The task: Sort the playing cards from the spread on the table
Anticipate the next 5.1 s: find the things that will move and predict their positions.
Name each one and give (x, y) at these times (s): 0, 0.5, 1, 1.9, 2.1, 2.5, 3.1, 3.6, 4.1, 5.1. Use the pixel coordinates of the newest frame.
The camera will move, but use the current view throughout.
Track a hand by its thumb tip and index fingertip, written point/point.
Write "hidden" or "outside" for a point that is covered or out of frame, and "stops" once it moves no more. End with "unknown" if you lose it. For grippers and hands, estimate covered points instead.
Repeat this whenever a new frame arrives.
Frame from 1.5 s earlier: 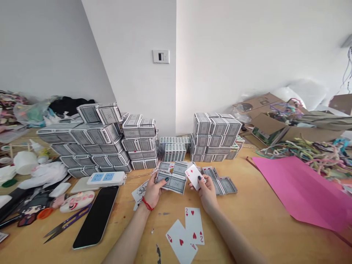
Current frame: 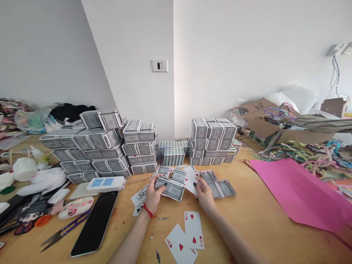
interlocked folded playing card piece: (171, 186) (170, 186) (169, 186) (171, 190) (173, 191) (175, 193) (175, 194) (172, 202) (172, 203) (175, 180)
red-suit playing card: (191, 181) (191, 183) (189, 184) (191, 187) (190, 189) (191, 190) (191, 187) (189, 190) (189, 192) (193, 186)
left hand: (165, 186)/(162, 176) (164, 187)/(162, 176) (162, 187)/(161, 175) (165, 189)/(164, 176) (166, 190)/(166, 177) (168, 192)/(169, 178) (153, 177)/(170, 182) (172, 190)/(176, 185) (172, 191)/(176, 188) (156, 179)/(158, 171)
right hand: (194, 184)/(194, 181) (192, 185)/(192, 184) (191, 186)/(191, 186) (191, 186)/(189, 186) (191, 186)/(188, 185) (191, 185)/(189, 185) (194, 183)/(194, 188) (191, 187)/(189, 191) (190, 188)/(189, 195) (193, 189)/(193, 187)

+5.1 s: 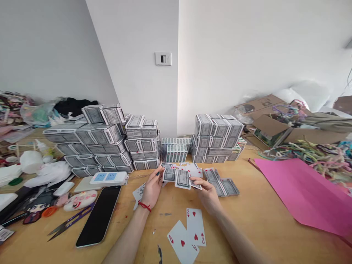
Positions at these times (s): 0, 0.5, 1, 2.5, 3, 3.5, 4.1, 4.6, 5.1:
red-suit playing card: (195, 184) (191, 190) (187, 187) (188, 194) (192, 192) stops
left hand: (158, 175)/(161, 168) (169, 182)/(172, 180) (174, 185)/(173, 182) unknown
right hand: (196, 187)/(196, 185) (198, 192)/(192, 195) (192, 187)/(193, 181) (186, 192)/(187, 192) (190, 189)/(190, 190) (190, 188)/(191, 190) (190, 186)/(193, 191) (190, 186)/(191, 191) (187, 188)/(192, 192)

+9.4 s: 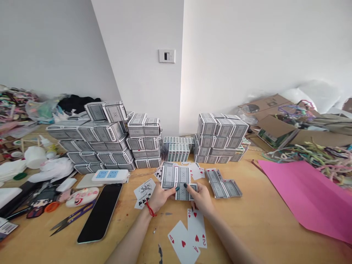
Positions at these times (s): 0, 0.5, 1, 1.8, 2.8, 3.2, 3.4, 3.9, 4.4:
interlocked folded playing card piece: (177, 180) (177, 179) (175, 183) (175, 184) (175, 186) (175, 187) (175, 186) (177, 186) (178, 190)
left hand: (179, 189)/(180, 181) (179, 189)/(180, 179) (160, 173)/(174, 172) (173, 183)/(173, 174) (177, 184)/(176, 178) (177, 186)/(176, 178) (176, 184)/(175, 176) (176, 186)/(176, 178) (178, 188)/(178, 177)
right hand: (187, 185)/(190, 191) (189, 186)/(189, 190) (197, 192)/(188, 184) (194, 190)/(189, 187) (189, 187)/(190, 197) (189, 187)/(191, 199) (190, 186)/(190, 194) (189, 189)/(192, 195) (188, 196)/(191, 200)

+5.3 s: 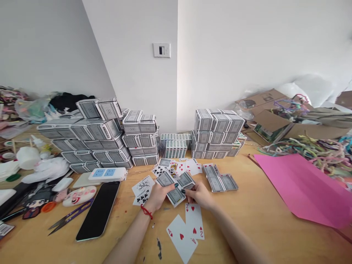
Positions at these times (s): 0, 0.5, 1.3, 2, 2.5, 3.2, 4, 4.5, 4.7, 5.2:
interlocked folded playing card piece: (175, 187) (172, 186) (172, 185) (173, 185) (173, 184) (173, 183) (169, 175) (165, 172) (164, 172) (171, 172)
two of hearts card: (194, 221) (194, 221) (194, 221) (194, 221) (194, 221) (194, 221) (194, 221) (195, 227) (193, 228) (196, 184)
left hand: (176, 184)/(176, 177) (174, 184)/(174, 176) (173, 182)/(173, 174) (175, 185)/(176, 175) (175, 183)/(175, 172) (173, 180)/(173, 171) (170, 180)/(171, 170) (163, 174)/(164, 172) (162, 174)/(164, 170) (167, 176)/(168, 167)
right hand: (182, 190)/(189, 199) (185, 189)/(185, 193) (188, 181)/(189, 189) (184, 185)/(188, 191) (182, 185)/(184, 182) (186, 183)/(186, 175) (187, 189)/(188, 186) (197, 229)/(190, 204) (195, 227)/(189, 208) (201, 179)/(195, 171)

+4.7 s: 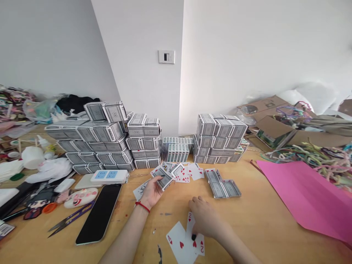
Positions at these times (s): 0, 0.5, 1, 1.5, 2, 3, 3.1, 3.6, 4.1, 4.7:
interlocked folded playing card piece: (166, 176) (173, 176) (176, 185) (180, 174) (174, 174) (175, 176) (175, 176) (176, 176) stops
two of hearts card: (195, 235) (198, 189) (189, 197) (191, 188) (188, 190) (189, 186) (190, 186) (191, 186) (191, 186) (189, 190)
left hand: (163, 177)/(166, 173) (169, 180)/(170, 170) (175, 182)/(175, 174) (175, 185)/(175, 172) (174, 184)/(169, 167) (172, 181)/(170, 169) (172, 181)/(170, 169) (172, 182)/(170, 169) (172, 182)/(171, 170) (172, 184)/(168, 168)
right hand: (197, 234)/(191, 214) (203, 184)/(198, 176) (192, 189)/(190, 191) (194, 185)/(193, 185) (189, 188)/(185, 183) (193, 184)/(196, 187) (194, 184)/(197, 187) (195, 184)/(198, 186) (195, 184)/(196, 185) (192, 188)/(194, 193)

